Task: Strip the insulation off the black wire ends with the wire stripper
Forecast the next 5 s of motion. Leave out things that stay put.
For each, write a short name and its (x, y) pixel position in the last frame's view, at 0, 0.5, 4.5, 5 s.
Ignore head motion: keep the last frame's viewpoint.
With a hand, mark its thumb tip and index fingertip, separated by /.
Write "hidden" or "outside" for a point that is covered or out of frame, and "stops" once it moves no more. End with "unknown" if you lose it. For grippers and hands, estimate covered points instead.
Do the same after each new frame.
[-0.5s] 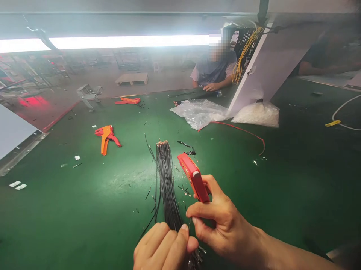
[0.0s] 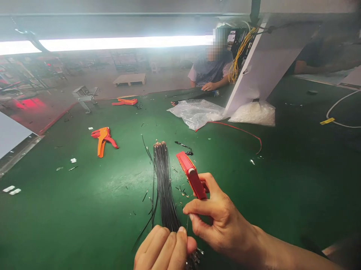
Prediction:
red and orange wire stripper: (195, 180) (208, 164) (181, 216) (183, 214)
single black wire: (187, 227) hidden (174, 238) (172, 237)
right hand: (197, 216)/(186, 223) (197, 186)/(191, 187) (196, 257)/(188, 250) (196, 257)/(182, 249)

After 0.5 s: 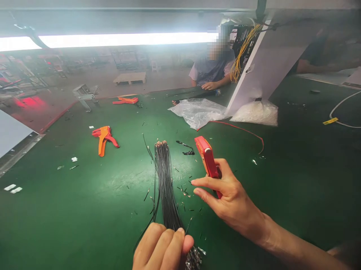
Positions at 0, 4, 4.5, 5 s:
red and orange wire stripper: (210, 164) (183, 216) (185, 214) (186, 213)
right hand: (199, 186)/(192, 187) (199, 259)/(190, 251) (199, 259)/(184, 249) (194, 259)/(190, 254)

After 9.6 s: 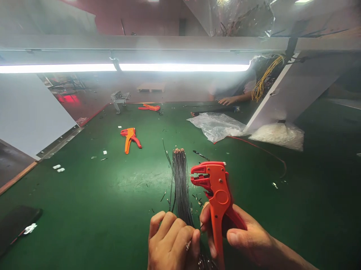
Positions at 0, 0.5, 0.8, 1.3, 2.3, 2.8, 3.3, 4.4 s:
single black wire: (193, 237) (193, 238) (194, 242) hidden hidden hidden (199, 226) hidden

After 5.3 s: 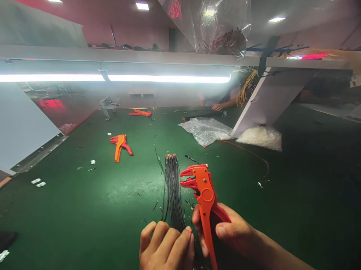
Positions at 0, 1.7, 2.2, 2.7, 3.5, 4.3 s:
red and orange wire stripper: (206, 196) (206, 193) (203, 207) (200, 211) (207, 208) (208, 219)
single black wire: hidden hidden (170, 216) (176, 226) (162, 227) (167, 222)
right hand: (219, 235)/(194, 222) (216, 224)/(191, 211) (210, 241)/(188, 227) (209, 245)/(190, 237) (225, 237)/(196, 240) (228, 257)/(196, 250)

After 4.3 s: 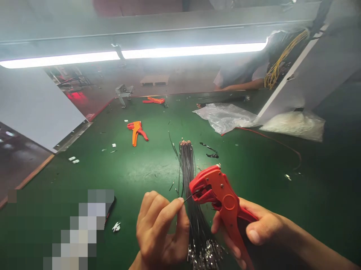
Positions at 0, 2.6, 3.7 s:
red and orange wire stripper: (228, 202) (194, 206) (194, 206)
right hand: (249, 240)/(212, 229) (73, 254)/outside (82, 258)/outside

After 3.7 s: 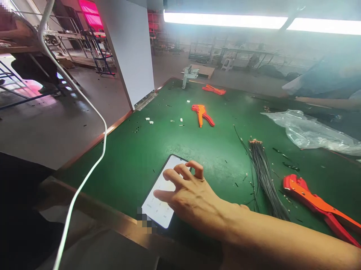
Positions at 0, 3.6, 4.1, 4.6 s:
right hand: (177, 196)/(164, 199) (184, 206)/(169, 200) (220, 153)/(206, 151) (300, 191)/(276, 182)

